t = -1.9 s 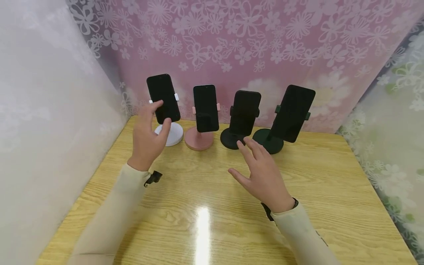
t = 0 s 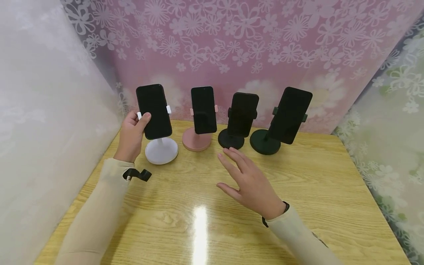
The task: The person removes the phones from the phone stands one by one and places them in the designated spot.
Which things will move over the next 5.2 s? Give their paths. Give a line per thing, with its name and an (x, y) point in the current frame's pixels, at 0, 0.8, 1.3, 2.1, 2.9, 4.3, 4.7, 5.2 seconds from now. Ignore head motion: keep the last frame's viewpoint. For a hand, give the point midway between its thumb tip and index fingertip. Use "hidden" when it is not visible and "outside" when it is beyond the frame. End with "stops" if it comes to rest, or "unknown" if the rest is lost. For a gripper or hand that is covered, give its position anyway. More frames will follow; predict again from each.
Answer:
white phone stand: (160, 142) (187, 184) (209, 185) (220, 190) (224, 189) (218, 182) stops
large black phone: (154, 112) (185, 149) (221, 162) (235, 164) (242, 168) stops
left hand: (154, 113) (184, 146) (217, 161) (232, 164) (238, 168) (224, 165) (226, 168) (227, 169)
right hand: (222, 171) (232, 172) (242, 163) (244, 163) (249, 162) (261, 143) (242, 140) (229, 141)

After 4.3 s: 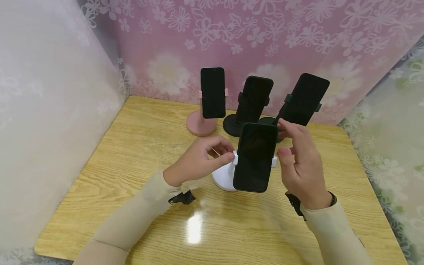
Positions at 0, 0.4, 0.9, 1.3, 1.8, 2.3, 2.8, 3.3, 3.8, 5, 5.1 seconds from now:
white phone stand: (229, 172) (229, 173) (230, 173) (230, 173) (232, 174) (231, 176) (231, 177) (233, 180) (234, 179) (236, 181) (237, 181)
left hand: (237, 155) (239, 158) (239, 158) (240, 158) (240, 160) (243, 160) (242, 160) (248, 161) (244, 163) (250, 162) (250, 163)
right hand: (282, 134) (263, 129) (246, 130) (244, 134) (249, 137) (247, 138) (248, 138) (250, 138) (248, 138) (251, 139) (252, 139)

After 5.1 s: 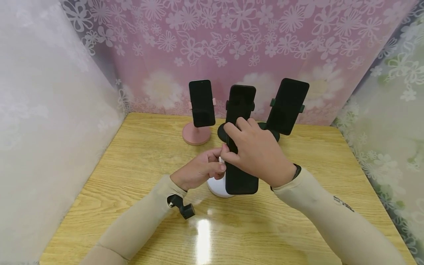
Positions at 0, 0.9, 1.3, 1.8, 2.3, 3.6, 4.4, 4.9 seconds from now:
white phone stand: (222, 180) (224, 180) (225, 181) (226, 177) (228, 178) (229, 176) (229, 182) (229, 184)
large black phone: (243, 159) (244, 161) (247, 163) (248, 165) (251, 171) (295, 190) (291, 198) (289, 198)
right hand: (233, 141) (232, 140) (233, 140) (232, 144) (235, 147) (289, 168) (280, 175) (278, 174)

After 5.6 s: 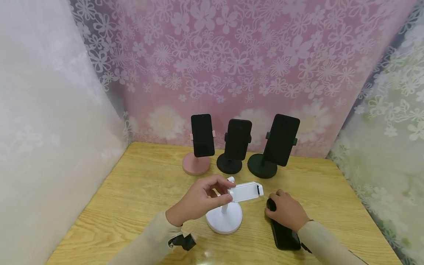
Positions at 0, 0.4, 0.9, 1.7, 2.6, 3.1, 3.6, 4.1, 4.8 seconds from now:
white phone stand: (227, 205) (226, 206) (227, 205) (226, 205) (226, 204) (227, 205) (228, 204) (218, 202) (185, 180)
left hand: (236, 192) (236, 191) (236, 192) (236, 192) (236, 190) (237, 193) (236, 194) (223, 181) (183, 154)
right hand: (271, 204) (269, 205) (269, 205) (262, 183) (260, 179) (262, 183) (259, 182) (255, 181) (253, 180)

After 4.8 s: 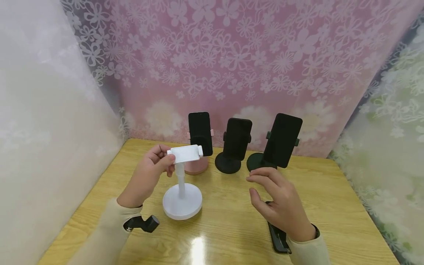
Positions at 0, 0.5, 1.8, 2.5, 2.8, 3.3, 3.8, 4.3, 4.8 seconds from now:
white phone stand: (182, 182) (167, 160) (160, 149) stops
pink phone stand: (197, 162) (197, 162) (197, 162) (197, 162) (197, 162) (195, 159) (191, 170) (199, 189) (215, 203)
silver-edged black phone: (200, 134) (200, 134) (200, 134) (200, 134) (200, 134) (200, 134) (196, 143) (210, 158) (233, 176)
left hand: (179, 155) (160, 134) (155, 133) (192, 137) (195, 138) (198, 135) (193, 143) (206, 160) (226, 177)
right hand: (253, 184) (253, 182) (242, 180) (232, 185) (227, 183) (223, 180) (230, 180) (245, 175) (258, 174)

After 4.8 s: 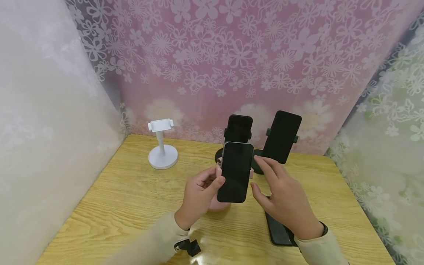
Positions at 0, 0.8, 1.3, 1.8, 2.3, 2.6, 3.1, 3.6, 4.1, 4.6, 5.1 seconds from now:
pink phone stand: (218, 197) (221, 203) (221, 206) (220, 205) (219, 205) (217, 206) (216, 205) (218, 206) (217, 202) stops
silver-edged black phone: (235, 172) (239, 185) stops
left hand: (228, 173) (233, 188) (232, 190) (232, 190) (234, 190) (232, 190) (231, 188) (232, 188) (228, 178) (228, 181) (231, 185)
right hand: (258, 170) (259, 179) (259, 189) (261, 195) (259, 195) (259, 197) (258, 196) (259, 194) (261, 176) (239, 167) (229, 160)

